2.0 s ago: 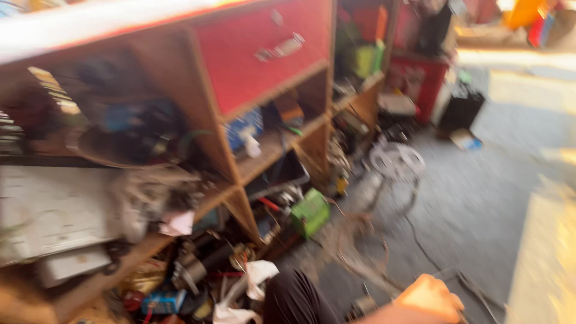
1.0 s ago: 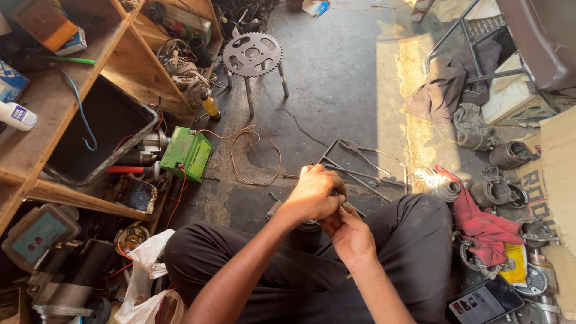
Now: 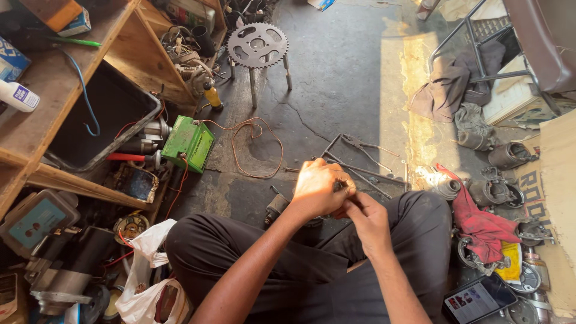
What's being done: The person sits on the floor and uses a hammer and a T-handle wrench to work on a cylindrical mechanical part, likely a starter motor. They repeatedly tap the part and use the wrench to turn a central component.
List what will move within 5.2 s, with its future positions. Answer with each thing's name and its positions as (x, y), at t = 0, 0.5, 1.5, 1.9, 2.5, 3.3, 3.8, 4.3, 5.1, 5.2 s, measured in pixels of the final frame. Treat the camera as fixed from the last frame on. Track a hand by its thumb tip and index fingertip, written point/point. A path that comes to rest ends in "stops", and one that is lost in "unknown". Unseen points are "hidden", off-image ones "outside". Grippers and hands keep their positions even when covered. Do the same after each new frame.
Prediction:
cylindrical starter motor body with silver end cap: (338, 193) (339, 194) (336, 195) (336, 196) (334, 204) (326, 191) (322, 198) stops
metal pliers: (364, 149) (364, 149) (364, 149) (364, 149) (364, 149) (364, 149) (364, 149) (355, 157) (360, 158) (368, 152)
left hand: (349, 190)/(348, 192) (353, 184)/(349, 184) (342, 165)/(339, 160) (341, 163)/(334, 170) (348, 171)/(341, 174) (338, 213)/(324, 165) (342, 212)/(311, 178) (339, 219)/(326, 180) (329, 227)/(329, 182) (333, 223)/(329, 183)
right hand: (345, 201)/(340, 195) (350, 205)/(342, 208) (346, 214)/(356, 195) (343, 206)/(351, 206) (340, 215)/(345, 216) (345, 205)/(343, 196) (360, 167)/(373, 146) (358, 170)/(369, 157) (365, 173)/(367, 171) (373, 178)/(374, 169)

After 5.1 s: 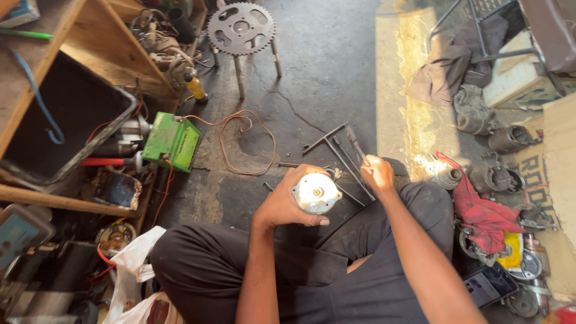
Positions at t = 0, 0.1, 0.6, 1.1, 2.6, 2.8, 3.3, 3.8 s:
cylindrical starter motor body with silver end cap: (316, 193) (318, 194) (317, 190) (331, 195) (286, 190) (277, 189) (287, 194) (284, 192)
grey cast metal motor end housing: hidden hidden hidden hidden (316, 200) (320, 207) (327, 215) (324, 210)
metal pliers: (357, 148) (366, 142) (343, 236) (398, 215) (348, 214) (353, 204) (347, 198) hidden
left hand: (327, 225)/(325, 176) (330, 220)/(325, 177) (339, 205)/(319, 168) (354, 212)/(332, 171) (294, 199)/(280, 165) (263, 192)/(273, 163) (275, 199)/(285, 168) (271, 193)/(283, 166)
right hand: (362, 162)/(364, 159) (371, 168)/(372, 158) (348, 234)/(333, 248) (393, 247)/(376, 254) (348, 242)/(342, 247) (354, 221)/(356, 221) (349, 210)/(350, 206) (317, 230)/(335, 191)

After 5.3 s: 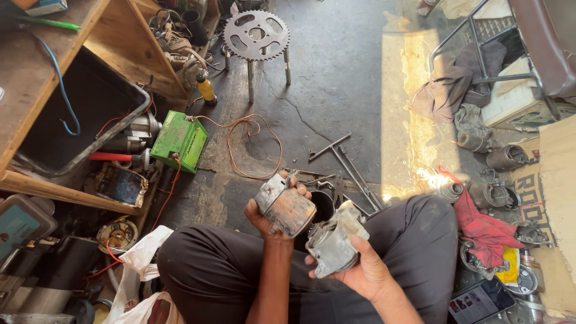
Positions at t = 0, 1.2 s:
right hand: (348, 242)/(336, 221) (329, 266)/(339, 227)

